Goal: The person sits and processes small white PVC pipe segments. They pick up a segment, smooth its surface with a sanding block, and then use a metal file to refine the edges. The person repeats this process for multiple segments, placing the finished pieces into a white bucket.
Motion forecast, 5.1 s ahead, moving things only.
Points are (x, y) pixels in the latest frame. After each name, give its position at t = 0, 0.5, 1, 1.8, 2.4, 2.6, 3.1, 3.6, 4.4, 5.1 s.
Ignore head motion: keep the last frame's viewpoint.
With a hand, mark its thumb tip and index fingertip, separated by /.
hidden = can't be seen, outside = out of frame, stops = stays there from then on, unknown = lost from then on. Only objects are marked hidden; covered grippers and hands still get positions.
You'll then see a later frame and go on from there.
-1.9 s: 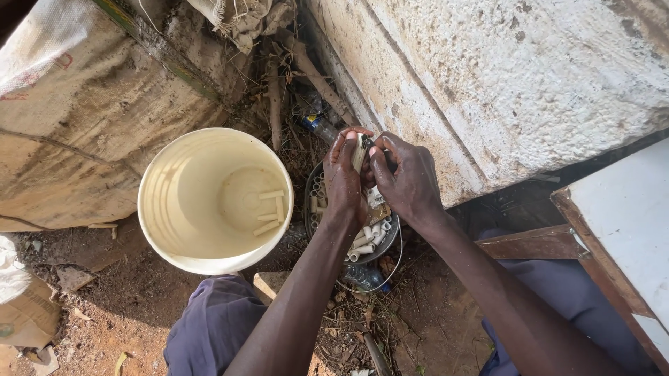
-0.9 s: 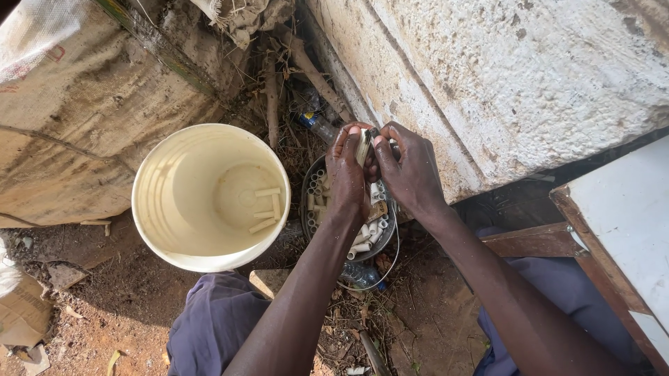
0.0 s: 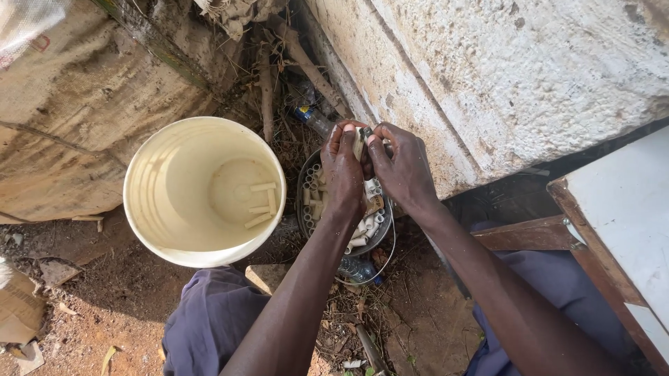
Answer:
long thin metal hacksaw blade: (415, 212) (416, 211) (408, 214) (409, 207) (413, 203) (412, 195) (423, 191) (420, 195) (421, 195) (414, 198)
right hand: (377, 134)/(368, 148) (378, 130)/(369, 147) (374, 135)/(368, 152) (369, 134)/(361, 149) (369, 132)/(360, 144) (375, 130)/(364, 143) (361, 143)/(362, 159) (371, 137)/(365, 155) (373, 126)/(367, 142) (373, 127)/(364, 144)

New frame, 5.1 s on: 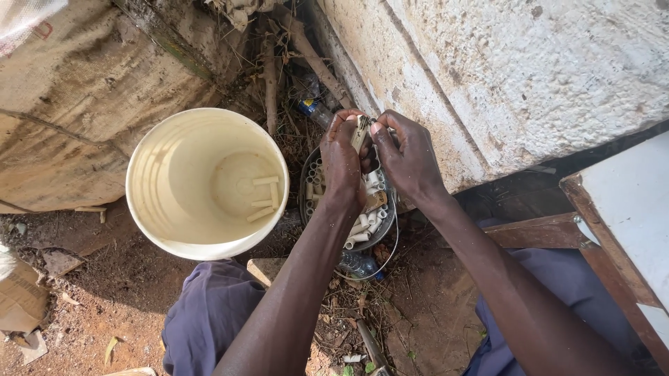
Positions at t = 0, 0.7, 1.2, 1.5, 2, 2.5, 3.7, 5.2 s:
short white PVC pipe segment: (358, 136) (363, 137) (370, 140) (367, 138) (351, 140) (335, 146) (348, 143) (351, 145)
long thin metal hacksaw blade: (417, 193) (421, 196) (426, 201) (415, 201) (413, 208) (393, 223) (388, 215) (387, 214)
left hand: (353, 122)/(365, 119) (356, 122)/(370, 119) (364, 126)/(377, 123) (353, 119)/(373, 123) (331, 120)/(365, 121) (316, 121)/(330, 134) (327, 117)/(349, 122) (338, 109)/(346, 114)
right hand: (377, 121)/(367, 138) (377, 123)/(374, 141) (384, 123)/(376, 140) (389, 123)/(378, 139) (388, 127)/(374, 129) (360, 166)/(353, 178) (361, 149)/(362, 171) (361, 150)/(349, 124)

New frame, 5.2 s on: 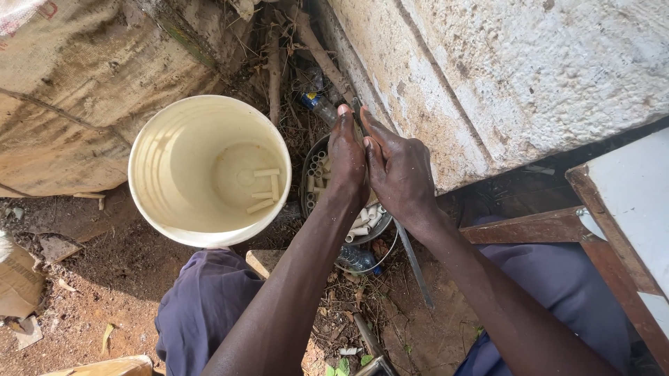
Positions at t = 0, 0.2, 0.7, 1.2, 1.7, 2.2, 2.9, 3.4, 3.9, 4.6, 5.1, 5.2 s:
long thin metal hacksaw blade: (393, 206) (396, 203) (397, 204) (397, 193) (393, 194) (391, 193) (394, 195) (389, 186) (391, 191) (392, 186) (386, 196) (378, 202)
left hand: (348, 99)/(354, 105) (356, 111)/(373, 112) (358, 98)/(356, 112) (363, 108)/(368, 116) (361, 96)/(370, 111) (362, 119)/(371, 120) (333, 109)/(355, 118) (366, 102)/(376, 110) (368, 109)/(377, 114) (375, 124)/(386, 125) (363, 111)/(375, 119) (353, 110)/(358, 106)
right hand: (369, 141)/(358, 115) (372, 131)/(363, 102) (375, 132)/(371, 100) (382, 126)/(382, 89) (374, 133)/(364, 100) (378, 139)/(370, 106) (384, 125)/(379, 94) (378, 119)/(373, 87) (379, 123)/(373, 88) (384, 124)/(380, 91) (371, 135)/(366, 107) (373, 136)/(369, 103)

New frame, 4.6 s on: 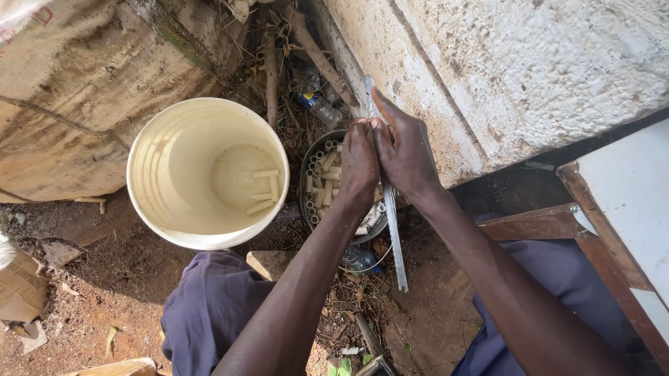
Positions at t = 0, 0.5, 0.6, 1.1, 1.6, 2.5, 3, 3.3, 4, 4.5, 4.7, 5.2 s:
short white PVC pipe segment: hidden hidden hidden (340, 126) (362, 132) hidden hidden (355, 139) (361, 136) (358, 139) (355, 140) (354, 142)
long thin metal hacksaw blade: (387, 185) (380, 195) (372, 202) (390, 191) (385, 186) (374, 210) (376, 203) (380, 207) (389, 179) (391, 158) (390, 153) (403, 158)
left hand: (369, 123)/(381, 124) (356, 111)/(370, 118) (346, 110)/(352, 105) (325, 108)/(342, 118) (355, 100)/(367, 111) (343, 98)/(349, 114) (349, 101)/(351, 119) (345, 106)/(347, 110) (353, 102)/(355, 111) (351, 100)/(362, 116) (326, 104)/(358, 117) (295, 97)/(352, 112)
right hand: (377, 124)/(373, 90) (364, 135)/(359, 107) (365, 136)/(362, 103) (378, 129)/(375, 95) (371, 121)/(367, 89) (373, 127)/(370, 100) (362, 138)/(358, 108) (364, 139)/(359, 108) (376, 119)/(366, 102) (372, 114)/(357, 98) (369, 117)/(357, 106) (366, 121)/(350, 110)

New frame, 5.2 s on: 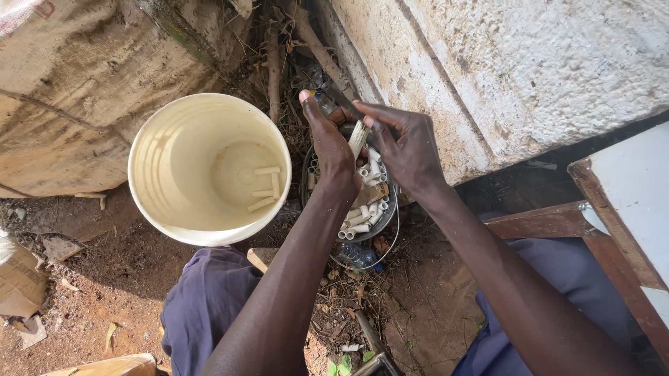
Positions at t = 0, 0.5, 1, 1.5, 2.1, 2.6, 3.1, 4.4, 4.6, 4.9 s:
short white PVC pipe segment: (358, 139) (357, 140) (357, 144) (361, 144) (348, 131) (343, 135) (343, 134) (350, 133) stops
long thin metal hacksaw blade: (408, 156) (409, 150) (406, 158) (406, 158) (390, 151) (388, 162) (420, 163) (425, 168) (434, 173) (435, 172)
left hand: (299, 93)/(356, 109) (298, 106)/(365, 122) (298, 93)/(359, 113) (300, 100)/(357, 118) (290, 97)/(353, 108) (293, 97)/(351, 114) (292, 95)/(349, 112) (302, 94)/(356, 114) (304, 90)/(357, 118) (303, 92)/(359, 119)
right hand: (371, 118)/(355, 106) (371, 114)/(357, 98) (366, 123)/(349, 110) (367, 124)/(351, 110) (383, 121)/(374, 135) (371, 131)/(354, 121) (361, 117)/(354, 130) (369, 119)/(362, 135) (366, 122)/(364, 140) (362, 125)/(361, 142)

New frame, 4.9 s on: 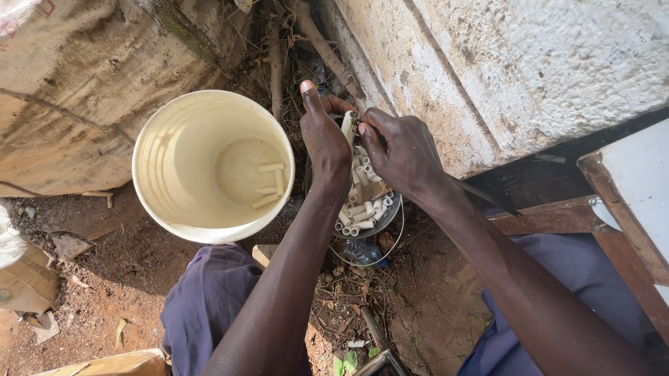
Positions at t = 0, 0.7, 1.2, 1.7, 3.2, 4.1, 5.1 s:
left hand: (301, 87)/(359, 115) (302, 88)/(363, 113) (304, 87)/(366, 114) (307, 84)/(368, 116) (315, 82)/(364, 118) (317, 80)/(359, 120) (346, 102)/(356, 90)
right hand: (362, 120)/(361, 138) (366, 118)/(360, 134) (370, 114)/(365, 128) (371, 111)/(368, 124) (372, 113)/(369, 130) (369, 120)/(363, 136) (374, 106)/(361, 125)

